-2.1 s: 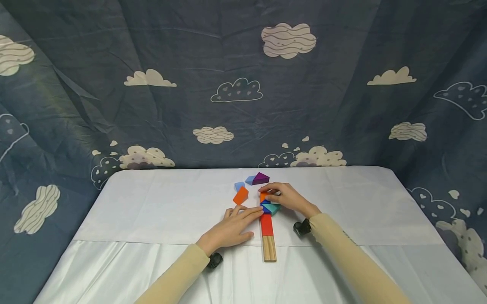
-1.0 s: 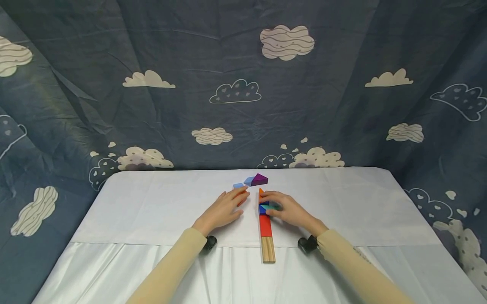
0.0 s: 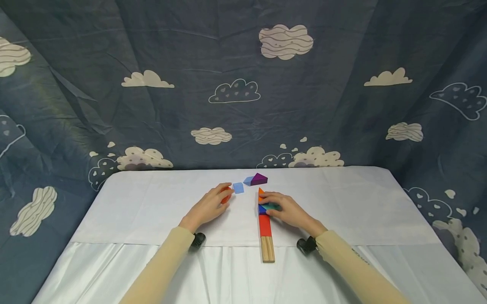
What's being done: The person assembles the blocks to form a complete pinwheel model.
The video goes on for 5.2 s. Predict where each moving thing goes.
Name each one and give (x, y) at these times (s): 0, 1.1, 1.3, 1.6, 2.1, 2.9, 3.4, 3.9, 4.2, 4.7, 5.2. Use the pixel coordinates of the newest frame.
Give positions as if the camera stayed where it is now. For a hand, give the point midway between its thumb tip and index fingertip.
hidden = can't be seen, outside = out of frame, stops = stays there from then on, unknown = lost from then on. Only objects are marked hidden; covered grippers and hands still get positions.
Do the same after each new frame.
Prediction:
light blue triangular block: (248, 181) (248, 181) (248, 181) (248, 181) (245, 184) (246, 191) (248, 198) stops
left hand: (239, 196) (256, 180) (257, 179) (257, 180) (256, 186) (255, 188) (256, 192) (255, 190) (255, 192) (253, 196) (258, 197)

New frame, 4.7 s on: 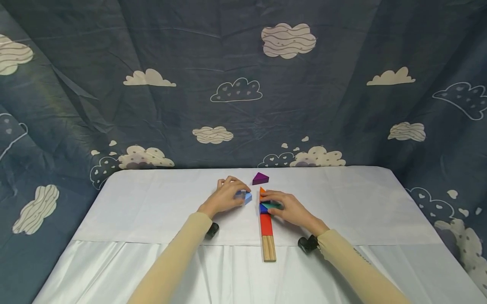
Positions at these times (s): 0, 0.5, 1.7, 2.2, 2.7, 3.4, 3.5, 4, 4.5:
light blue triangular block: (248, 198) (251, 198) (256, 198) stops
left hand: (254, 195) (259, 196) (258, 201) stops

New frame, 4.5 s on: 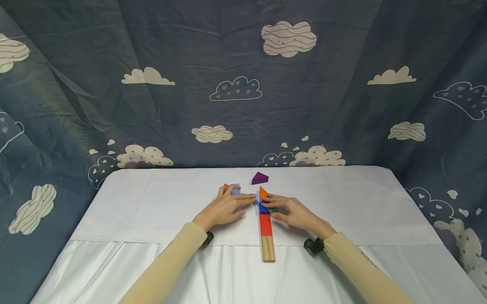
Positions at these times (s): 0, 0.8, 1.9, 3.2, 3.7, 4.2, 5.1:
purple triangular block: (259, 177) (259, 177) (259, 177) (258, 179) (255, 180) (251, 181) (243, 191)
left hand: (258, 205) (257, 203) (258, 193) (262, 181) (262, 181) (258, 181) (248, 191)

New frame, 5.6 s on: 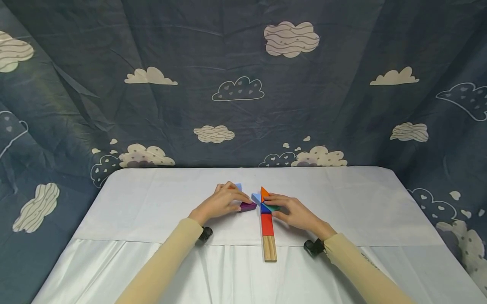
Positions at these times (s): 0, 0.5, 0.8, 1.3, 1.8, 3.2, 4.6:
left hand: (253, 204) (251, 208) (249, 210) (252, 208) (252, 208) (254, 210) (249, 190)

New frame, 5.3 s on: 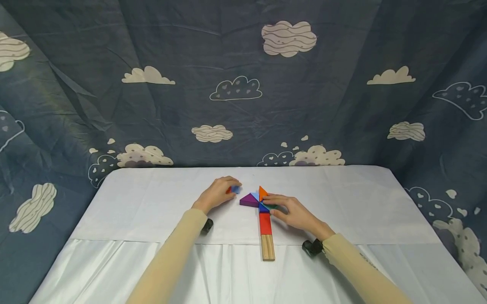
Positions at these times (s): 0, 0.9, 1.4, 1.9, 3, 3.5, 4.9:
light blue triangular block: (236, 188) (238, 186) (239, 194) (242, 203) (244, 213) (246, 211) (253, 207)
left hand: (246, 189) (249, 187) (248, 195) (250, 205) (251, 213) (247, 217) (255, 217)

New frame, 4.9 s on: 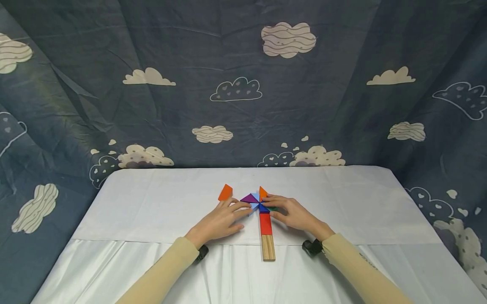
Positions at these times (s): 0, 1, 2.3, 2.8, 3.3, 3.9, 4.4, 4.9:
red-orange triangular block: (225, 193) (225, 193) (225, 193) (225, 193) (225, 193) (226, 194) (220, 200) (217, 207)
left hand: (256, 217) (254, 214) (251, 210) (252, 210) (249, 207) (237, 196) (228, 198) (226, 205)

